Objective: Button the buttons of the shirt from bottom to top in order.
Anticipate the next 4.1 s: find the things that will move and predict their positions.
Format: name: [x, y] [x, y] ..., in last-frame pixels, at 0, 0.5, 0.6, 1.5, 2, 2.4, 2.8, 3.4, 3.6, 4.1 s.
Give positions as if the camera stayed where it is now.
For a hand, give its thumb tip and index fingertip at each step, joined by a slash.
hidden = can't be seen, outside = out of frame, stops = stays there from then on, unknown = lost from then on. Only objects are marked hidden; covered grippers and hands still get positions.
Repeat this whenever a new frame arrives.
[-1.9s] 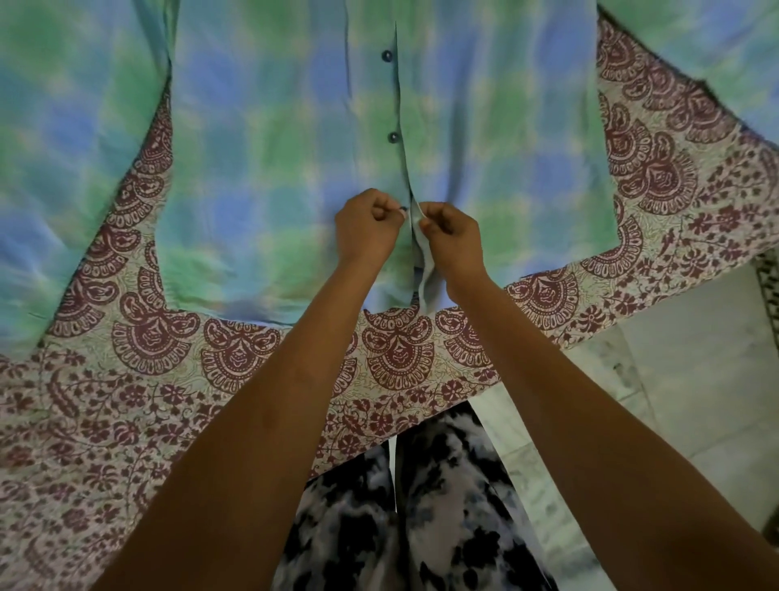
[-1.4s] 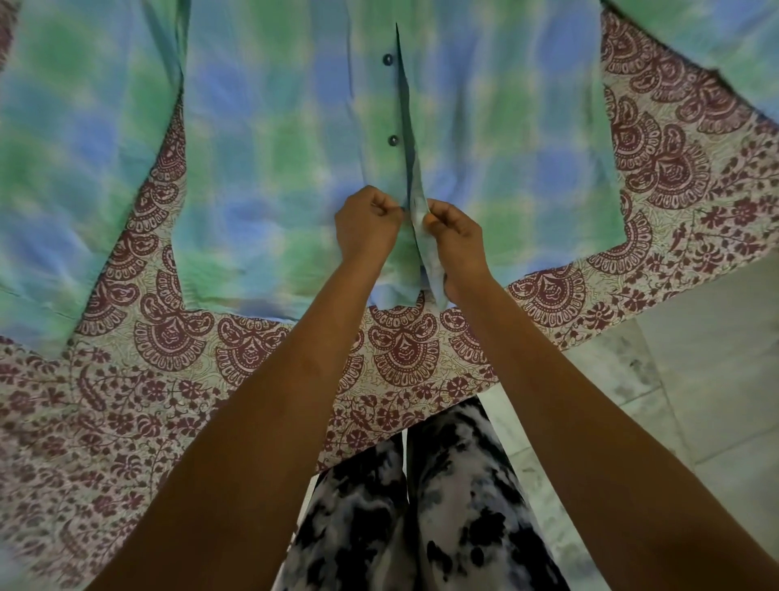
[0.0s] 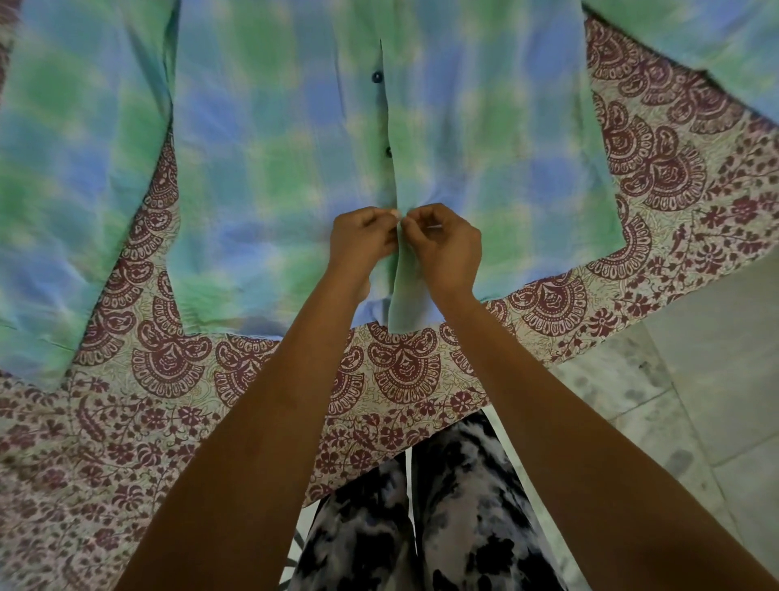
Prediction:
green and blue plaid shirt: [375, 100] [376, 102] [378, 102] [376, 107] [374, 101] [369, 72] [370, 67] [372, 59] [374, 53] [375, 50]
left hand: [398, 215]/[402, 218] [402, 209]/[402, 218] [408, 205]/[408, 218] [390, 213]/[390, 214] [391, 220]/[384, 218] [359, 182]/[371, 172] [380, 164]/[389, 153] [385, 157]/[390, 151] [390, 150]/[398, 139] [391, 143]/[398, 138]
right hand: [407, 218]/[408, 219] [403, 223]/[410, 223] [405, 225]/[411, 226] [403, 220]/[405, 224] [407, 223]/[404, 227] [386, 180]/[399, 162] [416, 150]/[412, 152] [409, 164]/[399, 157] [410, 165]/[399, 155] [410, 163]/[399, 150]

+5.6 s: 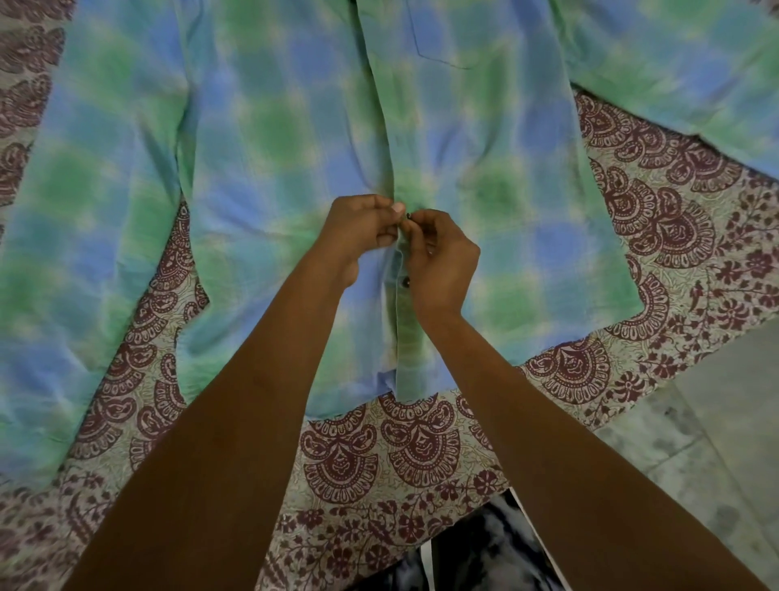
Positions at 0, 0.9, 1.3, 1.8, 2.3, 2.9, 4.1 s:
green and blue plaid shirt: [380, 136] [378, 142] [366, 132] [378, 108] [384, 106] stops
left hand: [402, 207]/[404, 208] [396, 208]/[384, 197] [363, 175]/[370, 165] [384, 150]/[381, 145] [385, 147]/[386, 149] [390, 152]/[390, 157] [395, 137]/[391, 142]
right hand: [415, 219]/[412, 221] [409, 223]/[409, 228] [405, 181]/[410, 171] [409, 156]/[405, 150] [414, 173]/[404, 171] [412, 167]/[400, 156] [394, 160]/[404, 156]

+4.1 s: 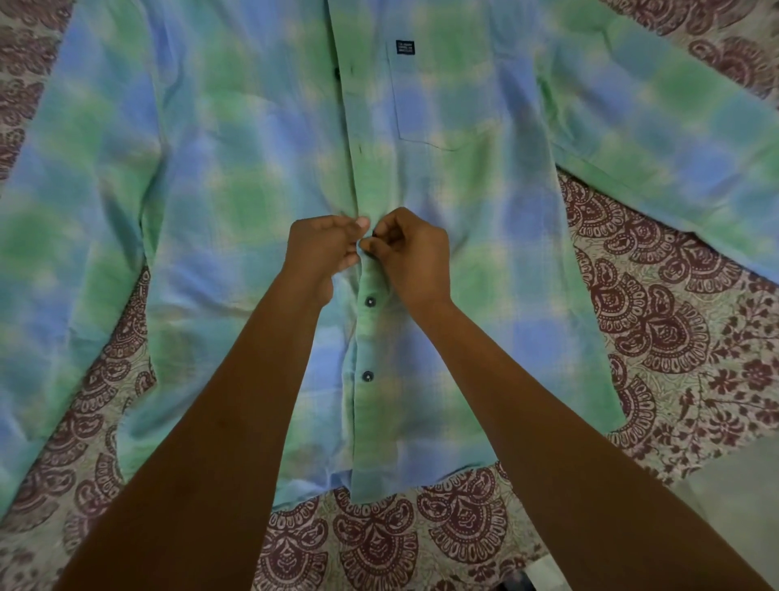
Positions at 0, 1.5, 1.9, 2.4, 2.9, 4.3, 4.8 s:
left hand: [368, 218]/[362, 225] [326, 171]/[318, 182] [341, 151]/[348, 146] [357, 152]/[351, 153] [352, 149]/[353, 143] [352, 138]/[354, 139] [353, 159]/[359, 156]
right hand: [366, 242]/[377, 239] [364, 191]/[376, 192] [368, 148]/[376, 156] [366, 161]/[368, 155] [369, 161]/[365, 154] [360, 162]/[359, 151] [377, 171]/[368, 167]

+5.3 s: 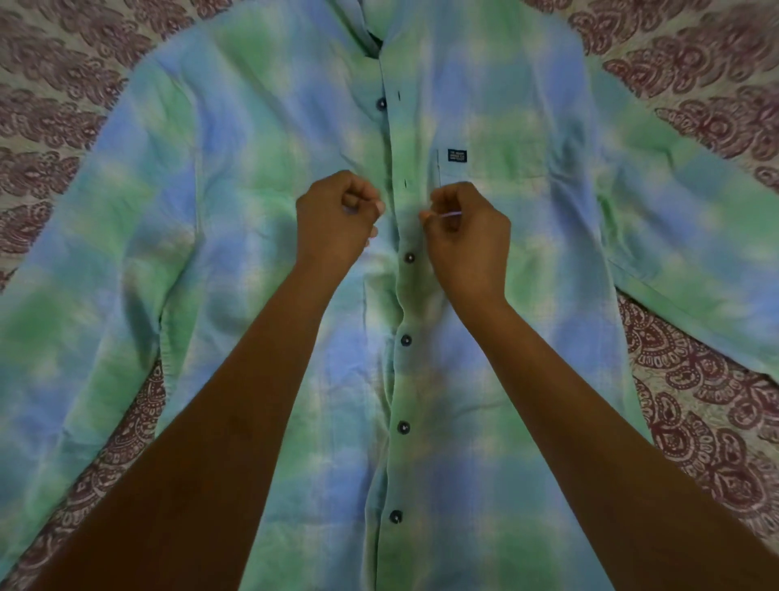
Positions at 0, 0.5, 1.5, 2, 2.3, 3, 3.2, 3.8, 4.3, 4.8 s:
green and blue plaid shirt: [399, 292] [398, 288] [400, 288] [398, 288] [398, 289] [396, 285] [395, 285] [393, 288] [396, 258] [396, 254]
left hand: [374, 204]/[377, 201] [365, 181]/[386, 170] [400, 171]/[400, 164] [386, 175]/[394, 164] [401, 166]/[399, 170] [384, 173]/[383, 169] [382, 176]/[381, 173] [369, 163]/[366, 156] [367, 88]/[372, 75] [379, 104]/[369, 91]
right hand: [429, 212]/[433, 201] [407, 197]/[412, 189] [405, 178]/[405, 174] [407, 175]/[397, 182] [400, 170]/[401, 177] [395, 174]/[395, 179] [390, 180]/[387, 178] [397, 173]/[400, 183] [403, 84]/[417, 64] [413, 79]/[409, 90]

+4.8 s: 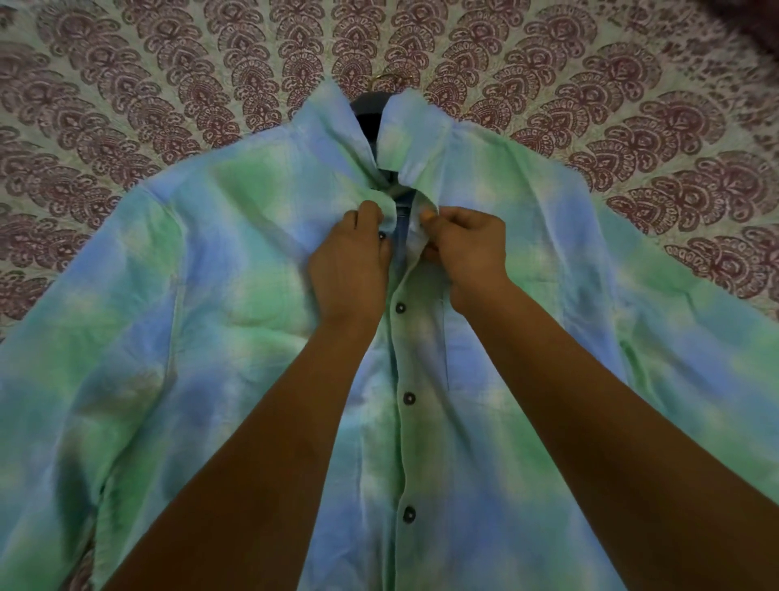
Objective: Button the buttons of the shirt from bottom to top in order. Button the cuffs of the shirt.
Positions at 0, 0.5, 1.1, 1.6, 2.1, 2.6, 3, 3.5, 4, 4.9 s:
left hand: [384, 237]/[374, 224] [385, 221]/[378, 207] [393, 223]/[395, 218] [396, 226]/[402, 223] [392, 230]/[399, 223] [397, 210]/[398, 210] [383, 212]/[391, 214] [383, 209]/[389, 197] [364, 353]/[365, 327] outside
right hand: [421, 215]/[418, 229] [399, 234]/[402, 220] [407, 234]/[410, 221] [408, 234]/[412, 219] [409, 233]/[407, 219] [398, 218]/[405, 226] [410, 219]/[406, 231] [404, 226]/[405, 230] [482, 383]/[486, 341] outside

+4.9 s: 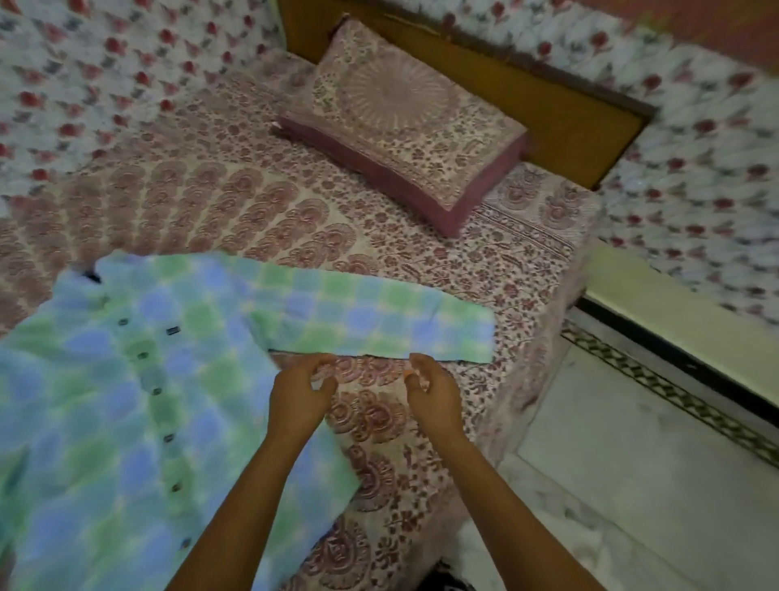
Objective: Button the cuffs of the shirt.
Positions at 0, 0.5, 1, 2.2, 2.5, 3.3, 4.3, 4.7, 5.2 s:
green and blue plaid shirt: [158, 408] [158, 408] [223, 388] [188, 400] stops
left hand: [333, 378]/[333, 358] [448, 360]/[450, 348] [464, 316]/[461, 324] [428, 331]/[430, 333] [441, 345]/[444, 345] [443, 357]/[442, 353] [439, 351]/[441, 346] [429, 355]/[438, 350] [453, 360]/[446, 361]
right hand: [409, 371]/[410, 355] [480, 359]/[486, 351] [496, 342]/[490, 336] [452, 365]/[450, 364] [447, 363]/[448, 359] [448, 361]/[446, 354] [466, 355]/[447, 353] [438, 358]/[441, 360] [444, 364]/[448, 364]

